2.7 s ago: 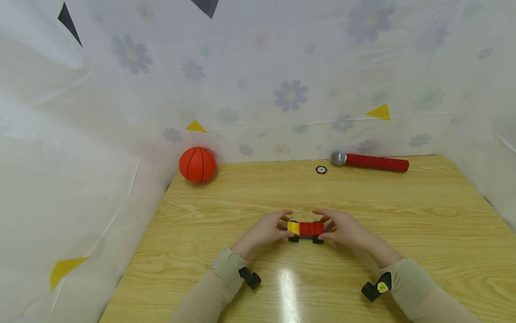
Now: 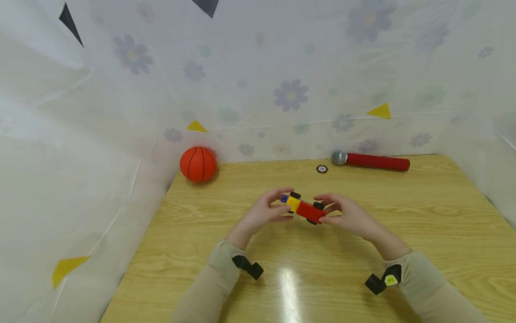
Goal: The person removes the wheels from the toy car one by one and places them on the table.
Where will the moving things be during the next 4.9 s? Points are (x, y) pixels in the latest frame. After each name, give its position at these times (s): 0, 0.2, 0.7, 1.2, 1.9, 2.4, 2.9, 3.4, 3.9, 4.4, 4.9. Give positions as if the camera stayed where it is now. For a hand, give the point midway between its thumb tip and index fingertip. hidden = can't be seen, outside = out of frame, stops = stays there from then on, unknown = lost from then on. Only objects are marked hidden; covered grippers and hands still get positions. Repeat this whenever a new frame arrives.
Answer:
red, yellow and blue toy car: (305, 209) (304, 207) (304, 202) (302, 200) (300, 199) (300, 200) (300, 202) stops
black toy wheel: (295, 195) (297, 192) (300, 187) (300, 185) (300, 183) (303, 184) (303, 187) stops

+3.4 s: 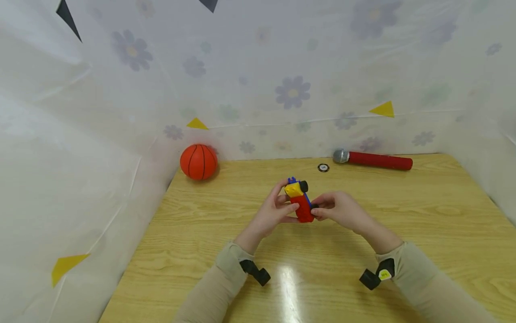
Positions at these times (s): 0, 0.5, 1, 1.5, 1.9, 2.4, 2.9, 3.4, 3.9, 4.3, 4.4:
black toy wheel: (315, 207) (314, 207) (313, 208) (314, 209) (320, 206) (322, 202) (322, 199) (324, 199) stops
right hand: (313, 208) (312, 209) (312, 210) (313, 211) (319, 208) (322, 199) (323, 195) (327, 196) stops

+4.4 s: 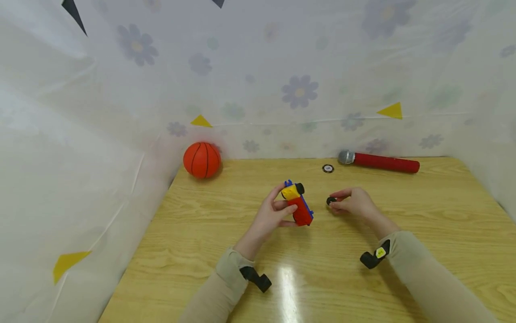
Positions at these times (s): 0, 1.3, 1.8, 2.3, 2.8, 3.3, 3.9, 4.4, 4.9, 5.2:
red, yellow and blue toy car: (298, 204) (299, 205) (300, 205) (301, 205) (302, 206) (304, 207) (306, 210) (309, 213) stops
black toy wheel: (300, 188) (300, 190) (302, 190) (304, 190) (305, 191) (308, 192) (311, 195) (315, 197) stops
left hand: (294, 194) (295, 194) (296, 195) (296, 194) (298, 194) (302, 195) (304, 198) (307, 200) stops
right hand: (332, 201) (334, 204) (337, 197) (331, 193) (327, 190) (325, 191) (321, 195) (319, 196) stops

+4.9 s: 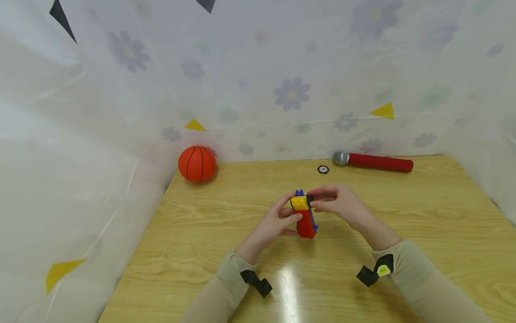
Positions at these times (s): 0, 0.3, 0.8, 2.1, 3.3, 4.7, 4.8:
black toy wheel: (310, 200) (311, 201) (311, 202) (312, 204) (318, 197) (334, 192) (335, 192)
left hand: (303, 203) (304, 204) (304, 204) (304, 205) (298, 201) (293, 197) (293, 197)
right hand: (312, 199) (312, 200) (311, 202) (312, 204) (319, 198) (337, 188) (338, 188)

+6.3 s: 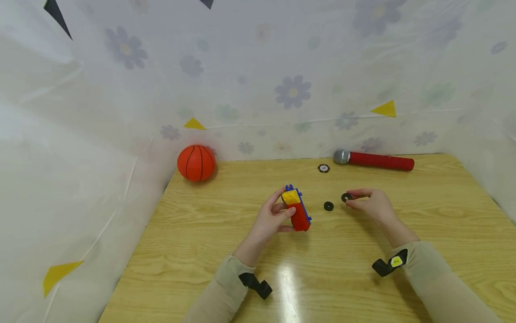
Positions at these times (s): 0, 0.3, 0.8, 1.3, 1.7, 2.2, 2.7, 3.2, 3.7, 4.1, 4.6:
right hand: (348, 197) (350, 201) (350, 202) (350, 203) (351, 203) (351, 196) (345, 188) (335, 190) (327, 193) (319, 197) (312, 200)

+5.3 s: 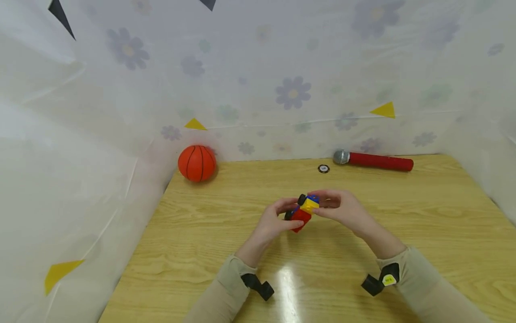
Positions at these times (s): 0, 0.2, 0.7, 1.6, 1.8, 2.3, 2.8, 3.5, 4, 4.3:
red, yellow and blue toy car: (303, 212) (302, 210) (303, 206) (305, 206) (306, 206) (306, 205) (306, 204) (302, 200) stops
left hand: (303, 209) (301, 208) (297, 204) (300, 206) (300, 203) (298, 200) (299, 200) (294, 191) stops
right hand: (312, 202) (312, 203) (314, 202) (319, 203) (320, 203) (318, 202) (317, 203) (314, 206) (314, 208) (318, 214)

